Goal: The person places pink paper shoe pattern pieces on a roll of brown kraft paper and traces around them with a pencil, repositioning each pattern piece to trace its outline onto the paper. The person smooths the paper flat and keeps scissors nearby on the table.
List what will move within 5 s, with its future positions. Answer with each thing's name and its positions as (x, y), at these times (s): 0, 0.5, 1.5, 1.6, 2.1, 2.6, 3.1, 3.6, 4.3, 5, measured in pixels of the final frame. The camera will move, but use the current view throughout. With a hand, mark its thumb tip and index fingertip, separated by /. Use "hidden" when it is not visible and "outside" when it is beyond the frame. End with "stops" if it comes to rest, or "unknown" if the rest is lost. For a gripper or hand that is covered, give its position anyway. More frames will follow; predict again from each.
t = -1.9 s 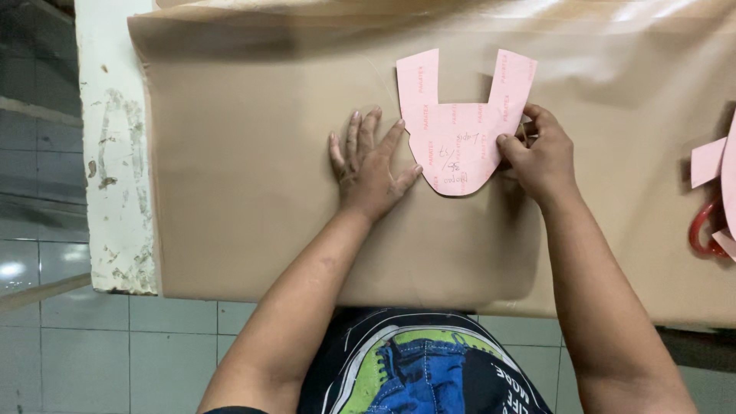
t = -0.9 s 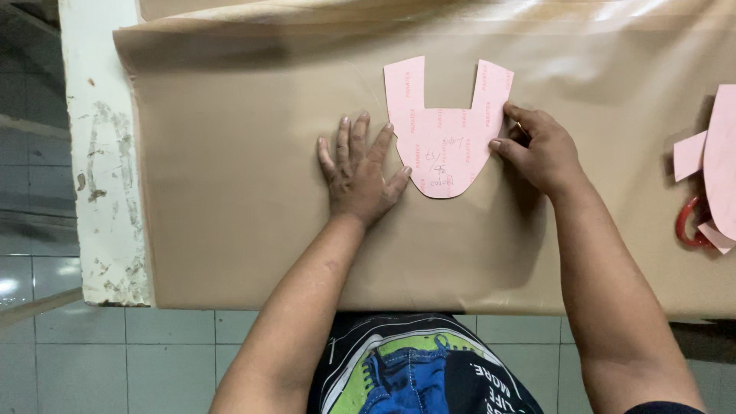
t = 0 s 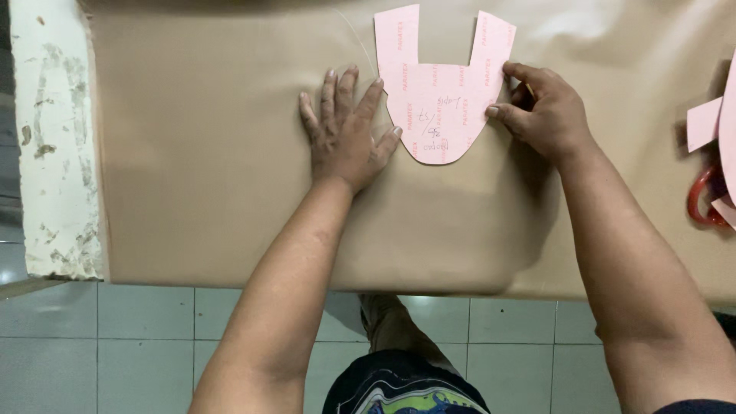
thin pencil: hidden hidden hidden (519, 99) (470, 85) (411, 69) (386, 77) outside outside (482, 59)
left hand: (397, 134)/(378, 82) (395, 135)/(377, 84) (393, 140)/(372, 88) (394, 138)/(372, 87) (399, 134)/(400, 104) (428, 159)/(418, 132) (427, 142)/(415, 122) (418, 121)/(416, 101) (413, 118)/(409, 73) (432, 121)/(455, 86)
right hand: (489, 114)/(507, 70) (488, 115)/(507, 71) (485, 116)/(502, 72) (485, 116)/(502, 72) (487, 116)/(504, 74) (431, 68)/(426, 68) (388, 71)/(391, 73) outside outside (485, 46)/(489, 52)

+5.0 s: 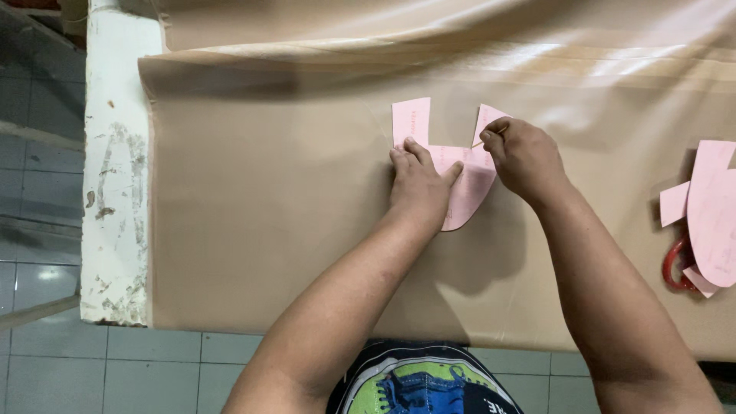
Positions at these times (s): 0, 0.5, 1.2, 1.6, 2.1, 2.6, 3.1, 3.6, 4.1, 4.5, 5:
pink U-shaped shoe pattern: (451, 181) (451, 181) (451, 181) (451, 181) (451, 181) (441, 178) (620, 135) (547, 160) (533, 154) (533, 155) (542, 158)
thin pencil: (482, 141) (490, 102) (500, 181) (438, 231) (418, 168) hidden hidden hidden (609, 197) (613, 196) (613, 201)
left hand: (438, 190)/(458, 160) (431, 199)/(457, 160) (427, 193)/(432, 157) (422, 205)/(418, 168) (404, 169)/(416, 161) (408, 195)/(411, 160) (407, 194)/(399, 146) (405, 195)/(398, 147) (423, 202)/(424, 165) (482, 227)/(481, 195) (481, 227)/(485, 200)
right hand: (484, 133)/(489, 135) (493, 91)/(495, 92) (503, 181)/(506, 180) (442, 235)/(444, 231) (434, 169)/(433, 166) (495, 136)/(494, 143) (669, 216)/(675, 206) (598, 208)/(606, 199) (580, 200)/(594, 202) (581, 201)/(595, 200) (591, 206)/(599, 191)

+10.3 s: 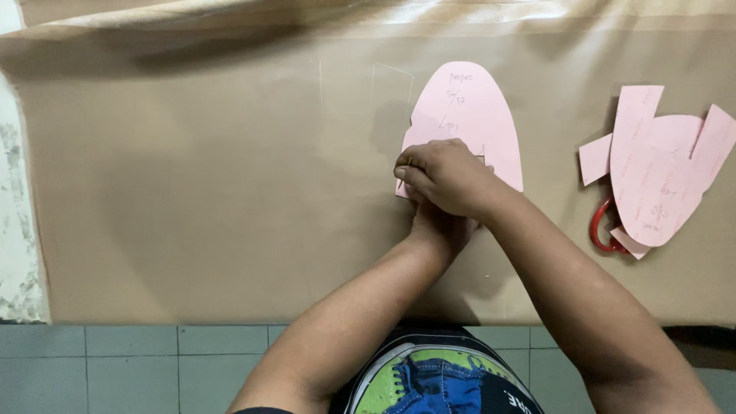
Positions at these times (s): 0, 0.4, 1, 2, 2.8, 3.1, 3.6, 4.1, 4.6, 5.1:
thin pencil: (400, 182) (403, 150) (463, 54) (501, 67) (524, 198) (506, 202) (500, 152) (450, 155) (449, 207) (451, 194)
left hand: (479, 215)/(483, 175) (474, 210)/(464, 172) (475, 198)/(492, 165) (462, 190)/(490, 165) (449, 186)/(457, 151) (430, 186)/(431, 168) (420, 188)/(427, 174) (417, 179)/(426, 175) (413, 172)/(426, 169) (418, 170)/(428, 162)
right hand: (401, 171)/(401, 169) (408, 147)/(410, 144) (461, 33)/(466, 37) (502, 53)/(504, 55) (533, 202)/(533, 197) (513, 207)/(514, 203) (507, 154)/(510, 151) (454, 167)/(456, 161) (457, 213)/(456, 207) (462, 192)/(457, 190)

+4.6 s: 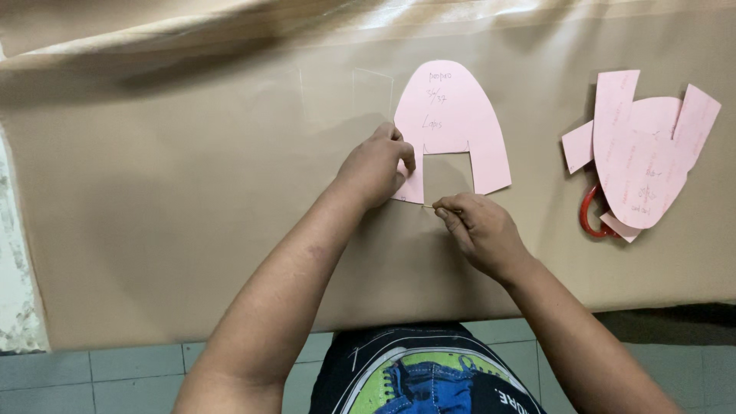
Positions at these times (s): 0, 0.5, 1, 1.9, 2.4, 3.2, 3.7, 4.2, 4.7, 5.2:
pink U-shaped shoe pattern: (446, 116) (446, 116) (444, 112) (453, 129) (456, 137) (456, 137) (456, 137) (576, 109) (544, 133) (542, 139)
stack of pink shoe patterns: (645, 152) (645, 152) (645, 152) (645, 152) (670, 151) outside outside stops
red-handled scissors: (593, 210) (593, 210) (593, 210) (593, 210) (635, 207) (728, 199) outside stops
left hand: (396, 174)/(408, 170) (400, 173)/(409, 164) (281, 174)/(255, 146) (262, 173)/(225, 151) (257, 181)/(222, 157) (338, 183)/(307, 157) (380, 184)/(356, 158) (405, 195)/(375, 165) (493, 170)/(475, 125) (506, 174)/(479, 122)
right hand: (441, 213)/(440, 206) (444, 191)/(439, 189) (484, 193)/(505, 164) (476, 194)/(504, 175) (549, 167)/(562, 140) (678, 164)/(685, 141) (521, 166)/(520, 149) (644, 118)/(628, 102) (592, 120)/(609, 75) (581, 128)/(603, 79)

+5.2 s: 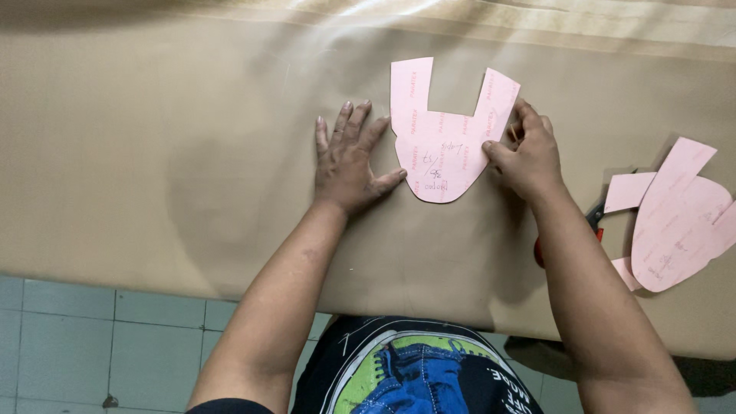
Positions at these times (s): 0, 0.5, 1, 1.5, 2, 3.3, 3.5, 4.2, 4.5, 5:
thin pencil: hidden (520, 131) (524, 135) (521, 133) hidden (396, 150) (396, 148) (392, 60) (421, 58) (442, 76)
left hand: (403, 176)/(387, 120) (405, 179)/(390, 122) (406, 179)/(391, 122) (405, 177)/(390, 121) (403, 176)/(389, 121) (439, 202)/(451, 172) (437, 199)/(444, 172) (429, 124)/(408, 96) (426, 150)/(415, 108) (425, 164)/(423, 127)
right hand: (489, 146)/(518, 102) (489, 154)/(512, 103) (489, 157)/(515, 106) (488, 156)/(513, 105) (487, 156)/(512, 105) (398, 156)/(402, 155) (398, 142)/(400, 143) (390, 47)/(394, 46) (421, 48)/(424, 46) (446, 72)/(450, 70)

